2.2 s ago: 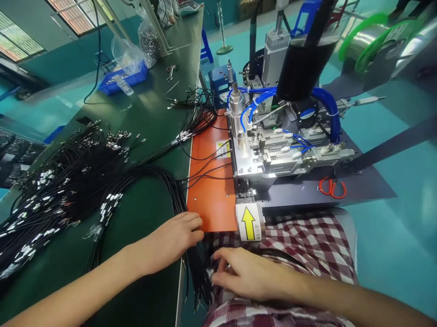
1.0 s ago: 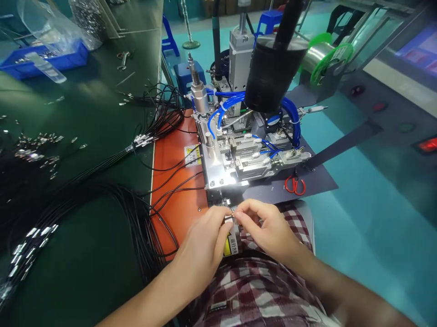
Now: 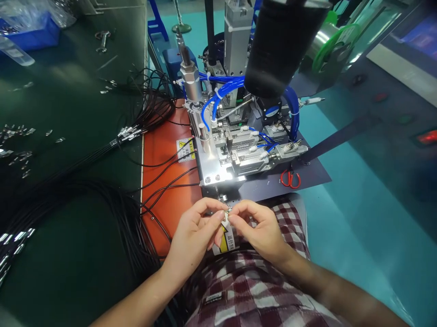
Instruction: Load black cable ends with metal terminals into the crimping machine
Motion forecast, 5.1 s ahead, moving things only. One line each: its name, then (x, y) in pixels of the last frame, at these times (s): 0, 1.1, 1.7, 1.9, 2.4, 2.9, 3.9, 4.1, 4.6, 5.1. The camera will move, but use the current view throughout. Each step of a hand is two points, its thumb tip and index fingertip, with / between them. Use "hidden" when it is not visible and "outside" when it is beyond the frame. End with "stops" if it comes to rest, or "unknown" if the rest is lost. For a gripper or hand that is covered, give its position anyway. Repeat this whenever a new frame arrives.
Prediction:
black cable with stripped end: (226, 213) (229, 214) (231, 217) (232, 220) (232, 221) (233, 221) (234, 225) (231, 218) (225, 216) (226, 216)
left hand: (226, 211)/(227, 211) (230, 213)/(229, 217) (233, 216)/(232, 220) (234, 218)/(231, 220) (232, 220)/(230, 224) (233, 220)/(230, 223) (236, 224)/(234, 231) (232, 215)/(230, 223) (227, 212)/(225, 218) (228, 212)/(224, 217)
right hand: (230, 215)/(231, 220) (233, 212)/(235, 216) (235, 214)/(238, 220) (236, 216)/(237, 222) (236, 218)/(238, 226) (237, 218)/(238, 225) (237, 214)/(240, 222) (236, 213)/(236, 218) (225, 221)/(229, 225) (227, 215)/(230, 217)

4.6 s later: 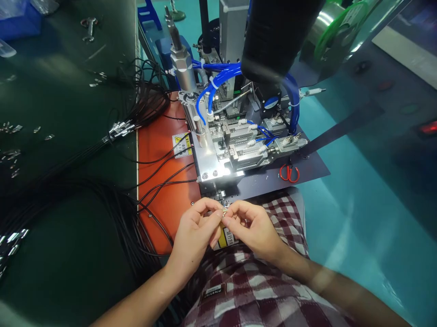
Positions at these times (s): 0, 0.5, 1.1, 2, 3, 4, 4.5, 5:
black cable with stripped end: (223, 213) (224, 212) (222, 213) (227, 213) (226, 212) (226, 212) (225, 206) (222, 194)
left hand: (225, 208)/(223, 215) (226, 209)/(222, 213) (222, 208)/(222, 214) (229, 214)/(226, 219) (228, 212)/(225, 218) (229, 212)/(226, 222) (223, 211)/(224, 209) (208, 205)/(221, 195)
right hand: (223, 217)/(228, 222) (224, 212)/(228, 214) (222, 217)/(226, 220) (229, 215)/(231, 216) (227, 213)/(230, 216) (229, 212)/(229, 217) (230, 199)/(235, 205) (224, 190)/(230, 197)

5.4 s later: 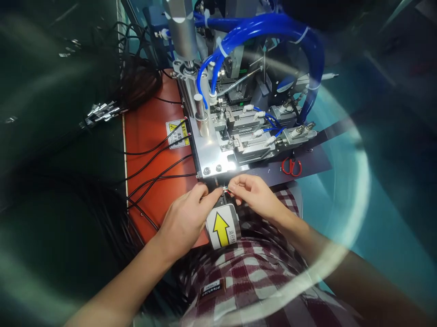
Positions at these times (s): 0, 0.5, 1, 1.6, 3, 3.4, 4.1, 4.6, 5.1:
left hand: (208, 201)/(220, 190) (210, 202)/(220, 190) (210, 202)/(219, 191) (210, 203)/(219, 191) (210, 202)/(220, 191) (208, 204)/(217, 195) (209, 211)/(217, 192) (205, 211)/(217, 193) (206, 207)/(220, 191)

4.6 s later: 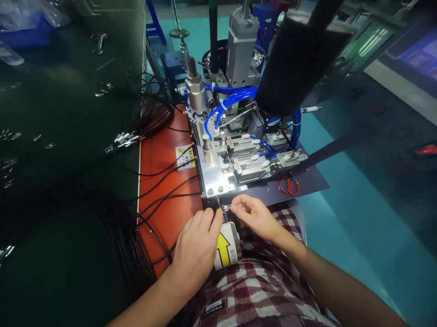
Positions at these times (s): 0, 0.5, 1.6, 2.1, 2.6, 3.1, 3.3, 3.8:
black cable with stripped end: (223, 208) (227, 206) (222, 212) (200, 217) (202, 217) (192, 196) (193, 199) (174, 199)
left hand: (209, 229)/(220, 211) (210, 224)/(223, 209) (207, 229)/(217, 213) (196, 242)/(194, 216) (195, 237)/(195, 213) (193, 220)/(192, 198) (174, 213)/(186, 200) (160, 268)/(171, 274)
right hand: (231, 207)/(234, 213) (231, 201)/(233, 209) (228, 204)/(232, 213) (229, 206)/(232, 211) (233, 202)/(232, 209) (261, 210)/(255, 216) (274, 213)/(268, 216) (234, 269)/(228, 269)

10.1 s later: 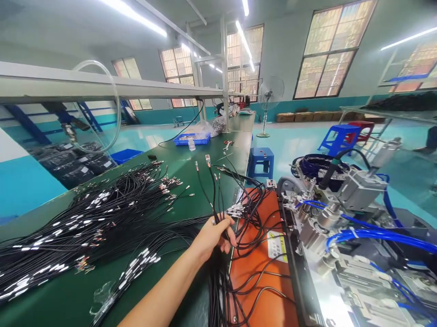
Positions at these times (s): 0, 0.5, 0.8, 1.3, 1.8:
left hand: (236, 218)/(233, 222) (242, 225)/(237, 231) stops

